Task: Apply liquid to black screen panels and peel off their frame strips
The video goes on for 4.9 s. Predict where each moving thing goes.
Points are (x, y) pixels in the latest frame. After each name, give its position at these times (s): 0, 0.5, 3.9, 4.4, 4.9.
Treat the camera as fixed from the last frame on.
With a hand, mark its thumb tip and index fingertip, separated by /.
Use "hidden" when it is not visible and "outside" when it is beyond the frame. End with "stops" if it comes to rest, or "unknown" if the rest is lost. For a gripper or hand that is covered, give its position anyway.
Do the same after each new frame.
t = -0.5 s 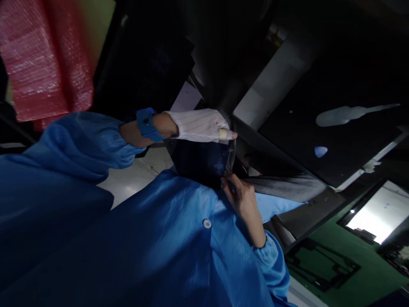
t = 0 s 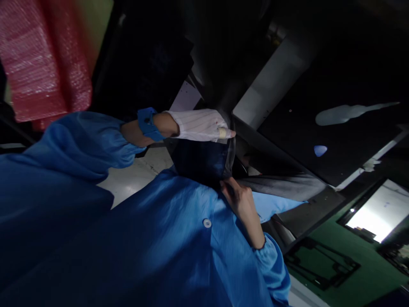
black screen panel: (199, 159) (195, 158) (197, 163) (189, 153) (187, 153)
translucent squeeze bottle with long nozzle: (344, 113) (344, 113) (344, 113) (344, 113) (348, 142)
thin black frame strip: hidden hidden (219, 157) (209, 152) (207, 153)
right hand: (221, 184)/(219, 188) (220, 188)/(217, 191) (230, 177)/(226, 182) (302, 121)/(334, 118) (335, 136)/(337, 128)

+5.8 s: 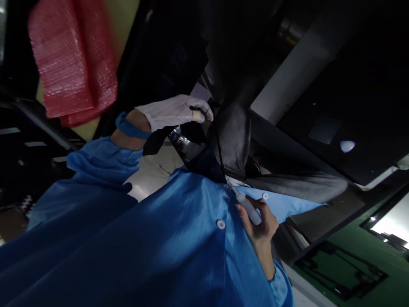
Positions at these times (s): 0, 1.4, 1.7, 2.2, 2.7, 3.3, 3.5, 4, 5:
black screen panel: (199, 151) (199, 152) (198, 153) (200, 153) (202, 154) (209, 153) stops
translucent squeeze bottle with long nozzle: (248, 207) (257, 212) (339, 158) (366, 105) (361, 113) stops
thin black frame strip: (219, 151) (220, 152) (220, 153) (221, 152) (224, 155) (226, 152) stops
left hand: (203, 119)/(210, 120) (203, 119)/(210, 121) (205, 121)/(212, 122) (207, 124)/(213, 125) (212, 127)/(215, 126) (225, 123)/(214, 124) (228, 125)/(216, 108) (219, 119)/(215, 104) (219, 116)/(216, 107)
right hand: (238, 203)/(243, 198) (247, 204)/(252, 199) (325, 156)/(337, 152) (349, 106)/(358, 102) (349, 135)/(355, 129) (228, 176)/(225, 174) (228, 173)/(226, 172) stops

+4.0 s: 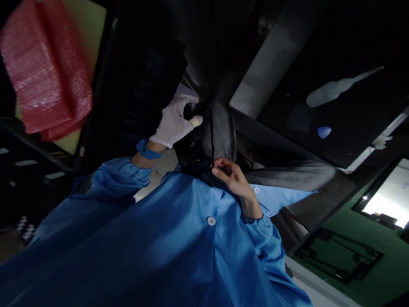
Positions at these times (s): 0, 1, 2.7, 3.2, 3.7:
black screen panel: (194, 152) (195, 154) hidden hidden (265, 209)
right hand: (210, 168)/(213, 169) (213, 167)/(212, 168) (375, 304)/(348, 288) (336, 254)/(340, 264) (398, 295)/(342, 243)

